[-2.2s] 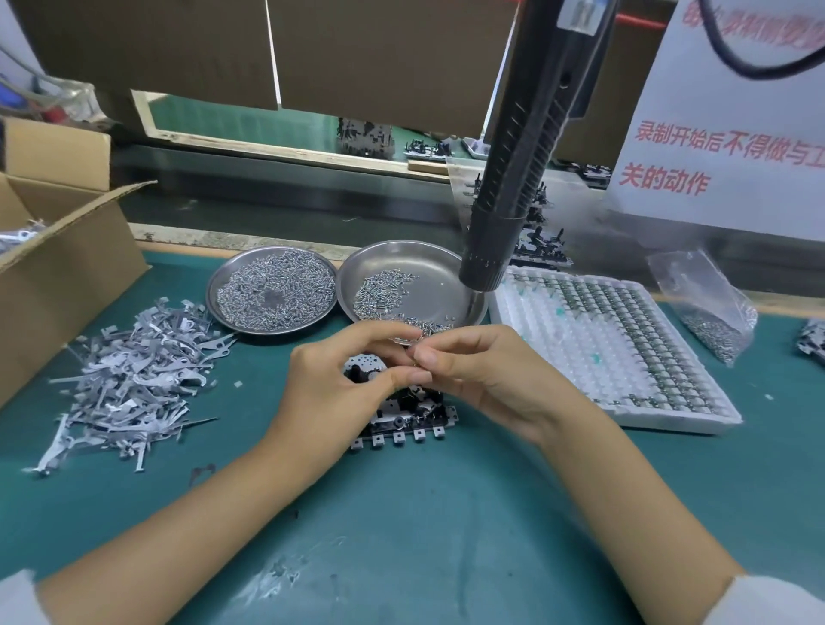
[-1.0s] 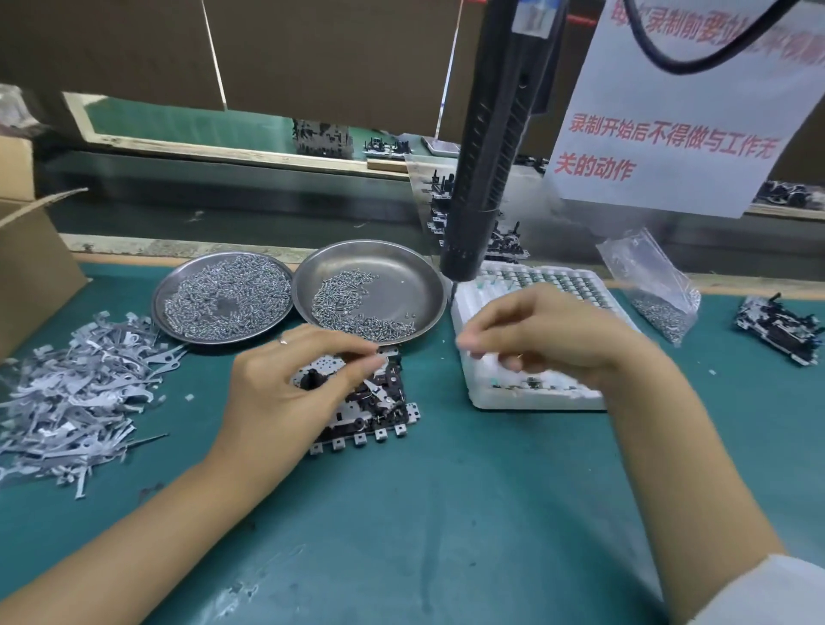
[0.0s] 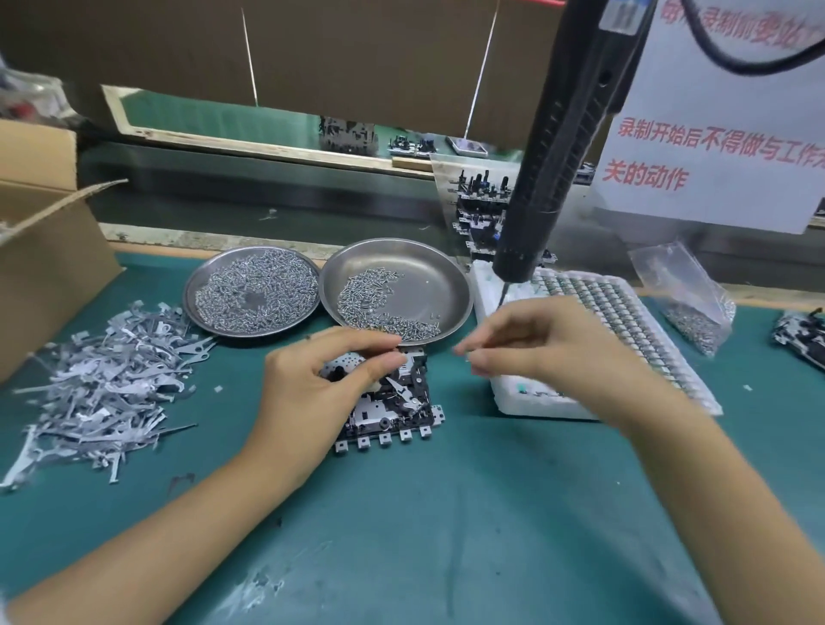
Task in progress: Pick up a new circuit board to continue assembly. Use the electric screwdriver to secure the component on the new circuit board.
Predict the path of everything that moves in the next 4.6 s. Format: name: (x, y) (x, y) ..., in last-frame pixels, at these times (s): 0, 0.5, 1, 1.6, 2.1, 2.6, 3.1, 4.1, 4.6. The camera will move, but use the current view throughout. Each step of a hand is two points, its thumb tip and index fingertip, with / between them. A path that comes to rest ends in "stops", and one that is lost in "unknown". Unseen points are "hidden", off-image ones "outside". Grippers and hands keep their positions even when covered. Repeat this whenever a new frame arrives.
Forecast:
black electric screwdriver: (565, 129) (565, 129) (565, 129) (565, 129) (565, 129) (565, 129) (565, 129) (466, 215) (468, 219)
small green and silver component: (462, 353) (408, 355) (409, 357) (380, 385) (361, 421) (360, 418) (373, 414) (365, 419) (364, 420)
left hand: (403, 357)/(403, 336) (408, 363)/(407, 346) (414, 367)/(412, 354) (393, 391)/(382, 362) (325, 352)/(344, 358) (367, 435)/(377, 390) (374, 431)/(378, 402) (373, 433)/(374, 404) (372, 435)/(370, 405)
right hand: (481, 363)/(479, 351) (412, 365)/(406, 343) (412, 361)/(404, 341) (385, 397)/(373, 383) (369, 420)/(362, 414) (372, 426)/(361, 410) (459, 316)/(455, 284) (386, 237)/(414, 246) (384, 238)/(412, 246)

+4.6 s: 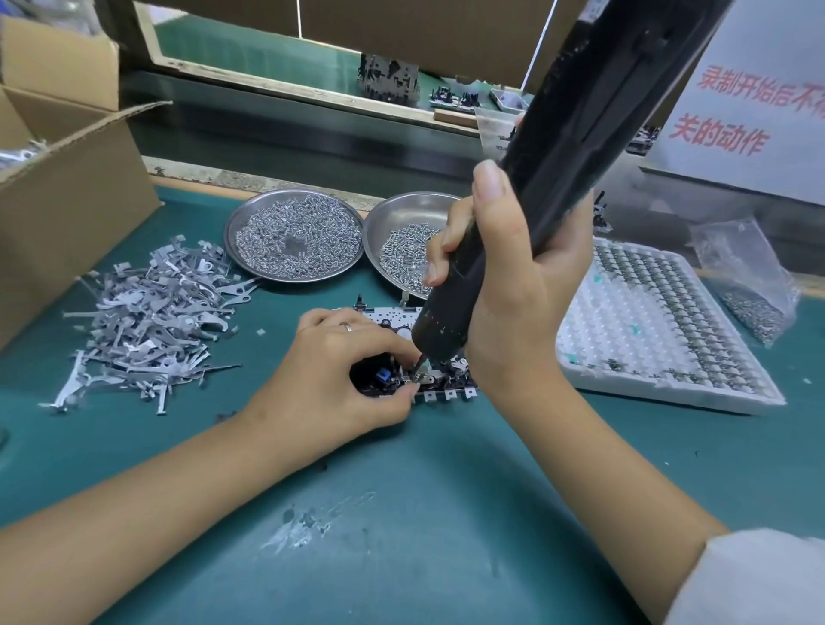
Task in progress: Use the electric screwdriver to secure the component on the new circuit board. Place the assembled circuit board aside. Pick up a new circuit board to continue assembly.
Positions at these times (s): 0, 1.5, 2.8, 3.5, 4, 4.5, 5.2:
black electric screwdriver: (561, 161) (582, 165) (664, 60) stops
black and silver circuit board: (410, 360) (410, 360) (414, 354) outside outside hidden hidden
black and silver circuit board: hidden hidden hidden hidden hidden (566, 138) (431, 379)
left hand: (420, 392)/(424, 361) (418, 392)/(426, 365) (329, 262)/(349, 246) (408, 275)/(427, 259) unknown
right hand: (469, 174)/(499, 186) (492, 165)/(517, 179) (338, 395)/(357, 368) (642, 434)/(630, 414) (502, 314)/(482, 291) (512, 308)/(502, 276) (398, 409)/(392, 355)

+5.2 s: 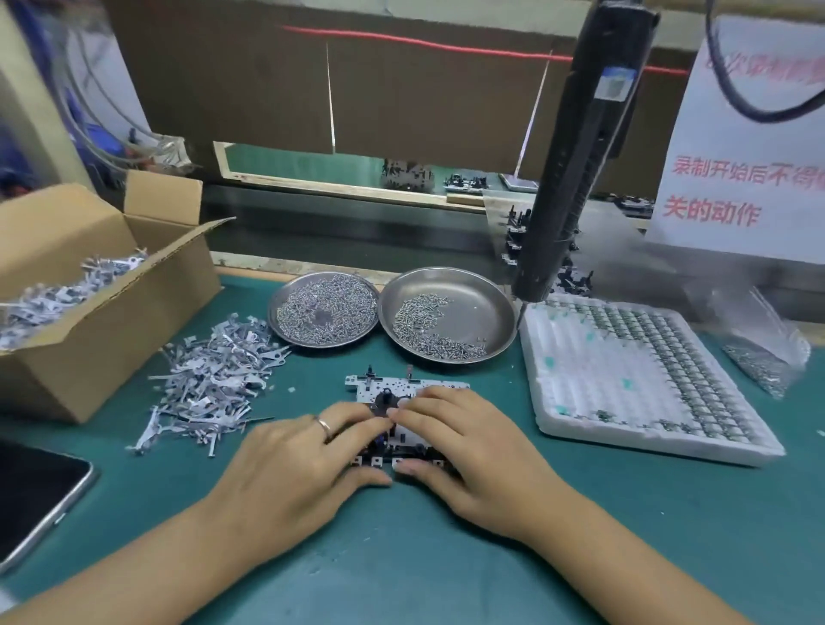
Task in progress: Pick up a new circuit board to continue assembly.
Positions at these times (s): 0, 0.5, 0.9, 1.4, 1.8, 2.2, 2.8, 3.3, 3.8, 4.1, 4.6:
flat silver metal lever: hidden (254, 417) (324, 405) (411, 390) (398, 388) (408, 381) (424, 390) (424, 403) (422, 414) stops
left hand: (389, 466)/(380, 428) (264, 422)/(258, 420) (291, 372)/(294, 361) (405, 391)/(421, 364) (413, 401)/(406, 340) (374, 350)/(396, 333) (414, 387)/(408, 387) (418, 394)/(422, 401) (421, 403)/(425, 409) (425, 407)/(430, 416) (426, 408)/(426, 418)
right hand: (400, 454)/(397, 407) (411, 435)/(405, 400) (438, 407)/(424, 390) (420, 392)/(407, 372) (422, 390)/(417, 374) (428, 388)/(424, 376) (442, 388)/(439, 376) (446, 408)/(425, 397) (434, 427)/(424, 416) (442, 425)/(423, 407) (439, 419)/(426, 407)

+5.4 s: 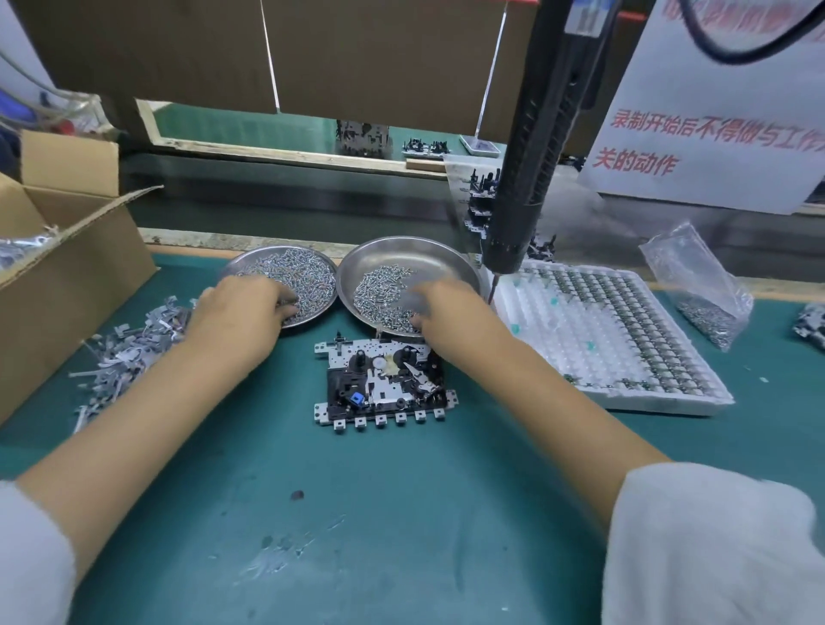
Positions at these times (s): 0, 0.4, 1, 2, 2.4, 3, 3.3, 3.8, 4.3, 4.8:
left hand: (292, 299)/(294, 289) (292, 283)/(295, 280) (399, 321)/(400, 294) (415, 342)/(413, 313) (420, 344)/(421, 312) (411, 336)/(411, 308) (421, 343)/(415, 315) (418, 333)/(414, 334) (430, 366)/(425, 349) (419, 344)/(407, 323)
right hand: (424, 312)/(409, 295) (428, 310)/(416, 311) (408, 308)/(405, 286) (419, 338)/(406, 319) (418, 333)/(409, 316) (416, 327)/(418, 313) (418, 331)/(428, 308) (410, 335)/(424, 304) (431, 360)/(403, 321) (590, 336)/(585, 330)

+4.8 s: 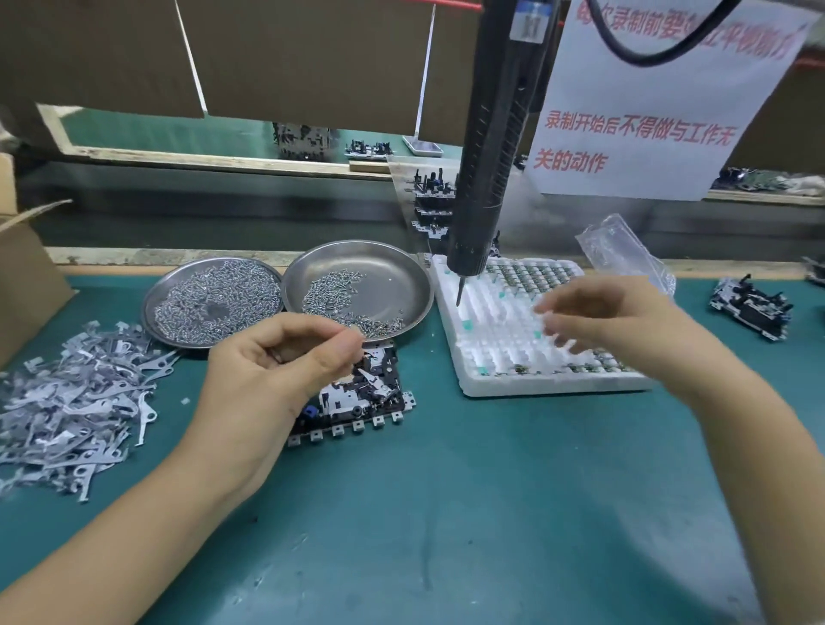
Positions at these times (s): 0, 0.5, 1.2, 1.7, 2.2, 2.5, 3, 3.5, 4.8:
small green and silver component: hidden hidden (477, 334) (374, 332) (364, 345) (366, 349) (352, 360) (338, 400) (345, 403)
left hand: (363, 352)/(353, 330) (325, 330)/(338, 319) (342, 339)/(347, 313) (354, 353)/(356, 321) (361, 359)/(359, 338) (365, 365)/(366, 342) (368, 368)/(355, 326) (290, 348)/(302, 342) (347, 415)/(354, 388)
right hand: (534, 326)/(529, 321) (587, 357)/(554, 327) (497, 335)/(489, 330) (384, 347)/(380, 317) (376, 357)/(363, 334) (371, 355)/(363, 338) (364, 370)/(352, 354) (349, 407)/(337, 398) (402, 326)/(398, 295)

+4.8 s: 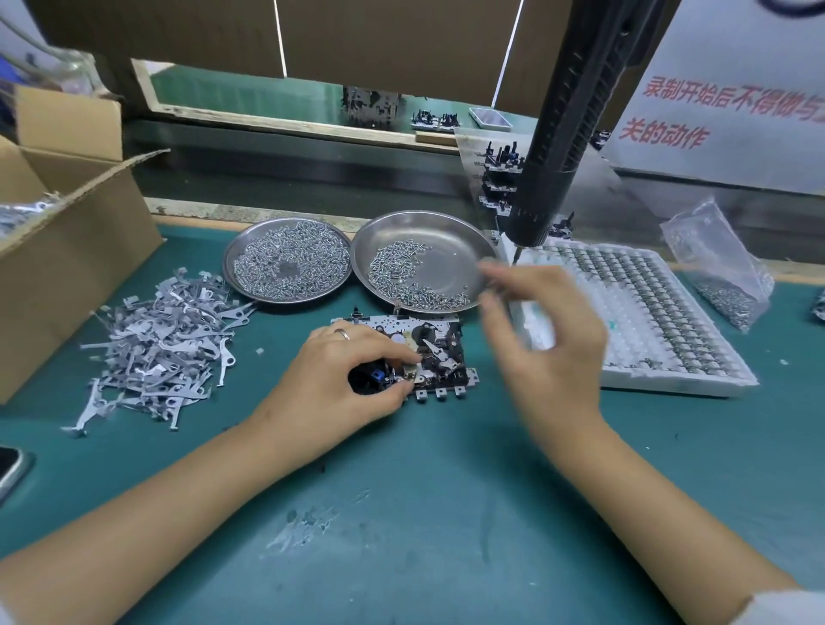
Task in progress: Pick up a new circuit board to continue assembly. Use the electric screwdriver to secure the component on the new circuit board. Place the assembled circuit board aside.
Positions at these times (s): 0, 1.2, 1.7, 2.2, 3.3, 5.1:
black electric screwdriver: (570, 110) (503, 172) (502, 177) (500, 177) (571, 93) (571, 93)
black and silver circuit board: (407, 358) (407, 358) (407, 358) (407, 358) (402, 358) outside
left hand: (412, 383)/(421, 357) (408, 384)/(412, 358) (409, 384)/(412, 362) (408, 384)/(411, 364) (315, 281)/(339, 268) unknown
right hand: (480, 298)/(479, 266) (433, 180)/(456, 190) (432, 187)/(460, 193) (429, 195)/(444, 186) (334, 403)/(341, 363) (452, 360)/(456, 305)

